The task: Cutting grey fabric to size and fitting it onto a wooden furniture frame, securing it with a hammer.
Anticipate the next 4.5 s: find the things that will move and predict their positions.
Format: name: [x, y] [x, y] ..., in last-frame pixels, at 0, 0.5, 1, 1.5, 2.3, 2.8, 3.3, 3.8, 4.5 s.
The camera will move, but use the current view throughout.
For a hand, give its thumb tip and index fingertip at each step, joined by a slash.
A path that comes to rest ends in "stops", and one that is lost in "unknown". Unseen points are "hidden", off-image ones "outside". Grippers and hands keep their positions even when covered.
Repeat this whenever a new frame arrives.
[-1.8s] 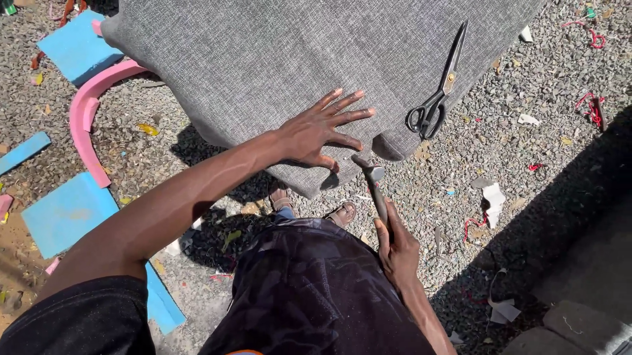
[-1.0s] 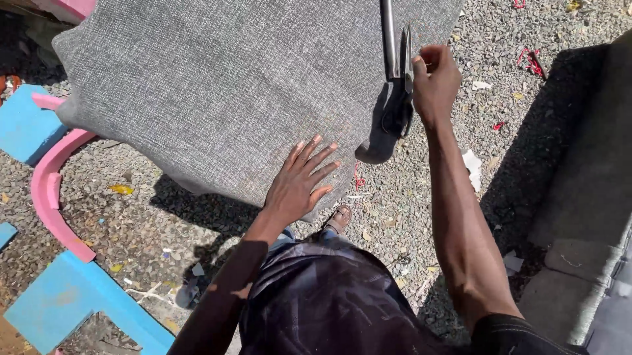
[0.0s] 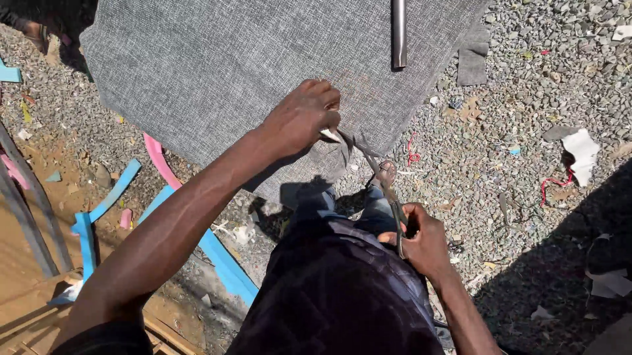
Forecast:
black-handled scissors: [383, 182] [355, 183] [348, 175] [349, 168] [353, 138] [345, 129] [329, 120] [315, 113] [299, 101]
grey fabric panel: [227, 108] [222, 97] [219, 91] [227, 91] [232, 101] [226, 105] [224, 103] [219, 103] [200, 110]
left hand: [330, 125]/[327, 133] [356, 125]/[349, 125] [366, 109]/[358, 121] [363, 123]/[363, 117] [368, 94]/[369, 86] [367, 78]/[366, 69] [369, 64]/[367, 50] [372, 46]/[368, 34] [252, 59]/[248, 50]
right hand: [380, 234]/[399, 219] [342, 219]/[364, 204] [336, 206]/[357, 197] [333, 203]/[362, 195] [361, 176]/[388, 166] [369, 163]/[383, 153] [349, 158]/[375, 140] [342, 144]/[369, 131] [345, 139]/[368, 130]

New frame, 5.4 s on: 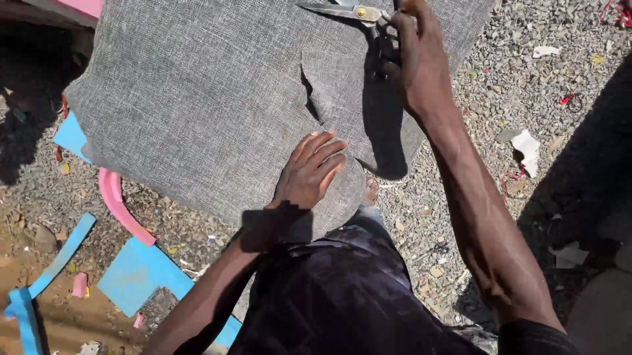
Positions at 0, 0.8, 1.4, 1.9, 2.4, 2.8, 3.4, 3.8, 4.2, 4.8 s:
black-handled scissors: [367, 14] [382, 45] stops
grey fabric panel: [217, 138] [213, 138] [224, 134] [219, 134] [210, 132] [207, 128] [211, 126] [209, 130] [210, 130] [205, 132]
left hand: [338, 169]/[344, 157] [336, 173]/[334, 167] [343, 173]/[342, 166] [345, 172]/[343, 167] [346, 169]/[338, 164] [347, 165]/[337, 158] [342, 160]/[331, 155] [340, 156]/[334, 152] [343, 155]/[334, 152] [342, 153]/[339, 162]
right hand: [385, 73]/[394, 25] [349, 182]/[351, 178] [347, 182]/[361, 178] [338, 179]/[361, 169] [339, 178]/[348, 172] [345, 179]/[358, 176] [348, 169]/[348, 169] [344, 165]/[357, 168] [350, 170]/[352, 168] [337, 190]/[349, 192]

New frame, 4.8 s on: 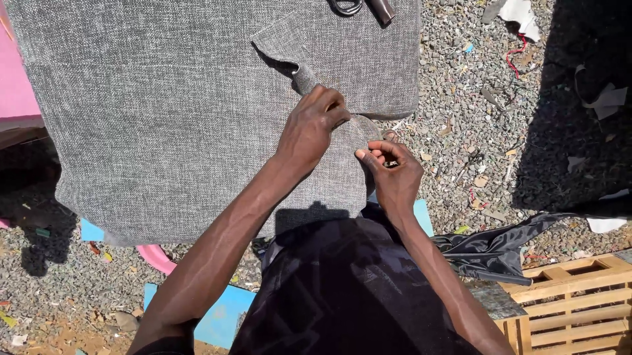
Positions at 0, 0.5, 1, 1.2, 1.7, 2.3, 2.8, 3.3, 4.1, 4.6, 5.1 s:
metal hammer: [381, 10] [381, 10] [381, 10] [381, 10] outside outside [398, 108] [569, 320] [389, 153] [399, 150] [383, 151]
grey fabric panel: [202, 163] [199, 162] [203, 160] [203, 165] [208, 167] [213, 172] [203, 171] [209, 172] [222, 181] stops
left hand: [343, 113]/[345, 123] [342, 113]/[343, 122] [340, 114]/[339, 113] [337, 121]/[339, 121] [349, 137]/[345, 125] [350, 137]/[343, 121] [341, 141]/[341, 129] [346, 130]/[337, 113] [348, 137]/[334, 112] stops
right hand: [357, 153]/[369, 148] [367, 144]/[371, 142] [353, 124]/[356, 122] [352, 125]/[354, 121] [385, 30]/[388, 23] outside [433, 173]/[401, 157] [475, 320]/[462, 313] [431, 200]/[429, 172] [434, 196]/[433, 172] [425, 190]/[423, 169]

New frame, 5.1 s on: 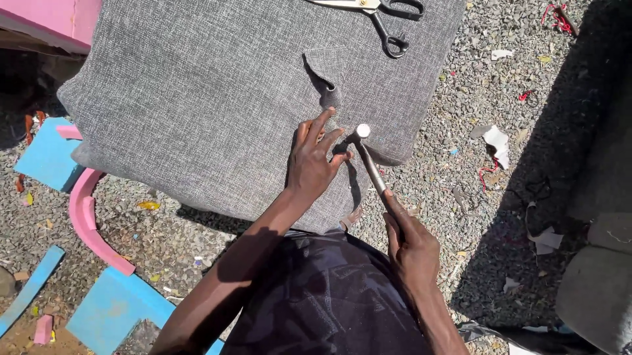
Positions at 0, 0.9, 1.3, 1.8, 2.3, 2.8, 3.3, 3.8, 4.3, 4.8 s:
metal hammer: [374, 176] [392, 95] [367, 70] [374, 58] stops
black-handled scissors: [369, 6] [369, 6] [369, 6] [378, 0] [390, 1] [420, 136] [355, 114] [354, 111] [314, 86] [317, 89]
grey fabric panel: [217, 143] [217, 143] [217, 143] [217, 143] [242, 147] [239, 136] [226, 133] [223, 131] [228, 134] [218, 132]
narrow grey fabric strip: [326, 73] [326, 73] [326, 73] [326, 73] [337, 94] [334, 79] [340, 77] [333, 59] [308, 51] [305, 40]
left hand: [346, 155]/[344, 130] [269, 180]/[261, 170] [190, 137]/[159, 111] [174, 110]/[137, 98] [335, 108]/[342, 77] [332, 83]/[334, 81] [341, 78]/[341, 77] [337, 48]/[334, 60] [349, 37]/[353, 44] [353, 16]/[360, 30]
right hand: [395, 227]/[400, 206] [402, 137]/[404, 126] [399, 102]/[405, 96] [408, 42]/[406, 5] [416, 32]/[414, 27] [431, 167]/[436, 166] [364, 148]/[381, 139] [369, 138]/[384, 132] [371, 119]/[375, 125] [356, 113]/[363, 116]

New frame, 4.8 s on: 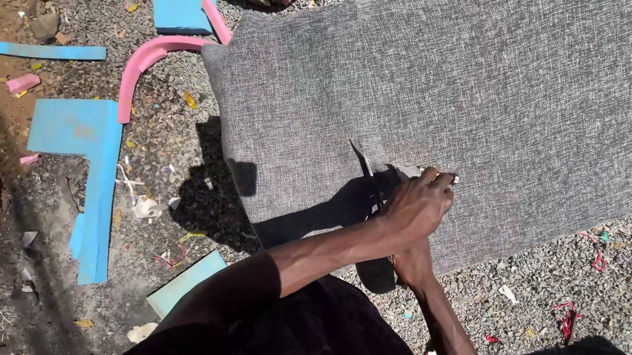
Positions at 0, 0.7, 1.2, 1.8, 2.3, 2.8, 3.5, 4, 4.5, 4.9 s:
black-handled scissors: [376, 192] [366, 167] [363, 150] [356, 125] [351, 104] [347, 77] [348, 55] [343, 47] [355, 61] [352, 54]
grey fabric panel: [291, 148] [291, 147] [288, 144] [292, 144] [290, 151] [292, 155] [295, 158] [294, 159] [300, 163] [312, 162]
narrow grey fabric strip: [405, 168] [391, 157] [400, 154] [395, 144] [398, 136] [405, 130] [417, 133] [421, 125] [404, 128] [404, 128]
left hand: [446, 197]/[441, 204] [454, 196]/[447, 202] [464, 200]/[459, 208] [465, 205]/[466, 207] [468, 211]/[457, 224] [471, 216]/[461, 229] [483, 238]/[477, 241] [470, 231]/[486, 234] [352, 34]/[346, 26] [327, 1]/[314, 21]
right hand: [380, 233]/[381, 238] [386, 227]/[391, 231] [380, 218]/[388, 223] [348, 152]/[368, 166] [340, 129]/[366, 147] [332, 111]/[357, 129] [334, 79]/[354, 99] [340, 67]/[355, 91] [352, 85]/[355, 101] [363, 75]/[374, 97]

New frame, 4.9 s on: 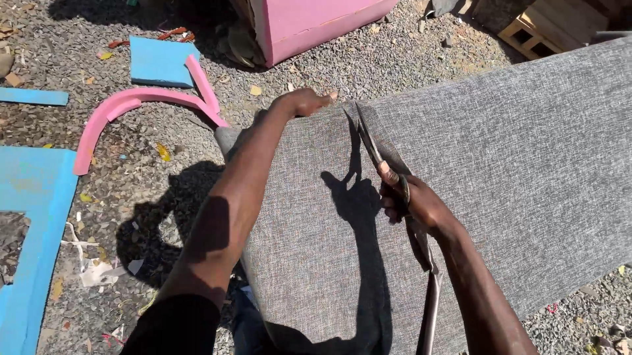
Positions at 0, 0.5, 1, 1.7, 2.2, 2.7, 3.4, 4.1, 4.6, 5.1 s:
black-handled scissors: [375, 156] [366, 134] [365, 131] [358, 110] [354, 106] [345, 99] [434, 143] [464, 200] stops
grey fabric panel: [311, 232] [314, 218] [317, 217] [313, 219] [317, 216] [309, 222] [304, 202] [309, 226] [308, 231] [304, 222]
left hand: [337, 96]/[320, 106] [335, 81]/[332, 81] [332, 85]/[331, 83] [331, 85]/[329, 84] [332, 87]/[329, 87] [328, 88]/[325, 87] [328, 90]/[324, 87] [331, 85]/[326, 83] [325, 94]/[309, 99] [307, 85]/[304, 65]
right hand: [385, 175]/[387, 187] [363, 144]/[365, 166] [367, 148]/[365, 160] [365, 121]/[366, 143] [365, 117]/[365, 138] [357, 116]/[355, 131] [424, 165]/[438, 171] [418, 308]/[421, 304] [379, 317]/[388, 310] [337, 225]/[355, 221]

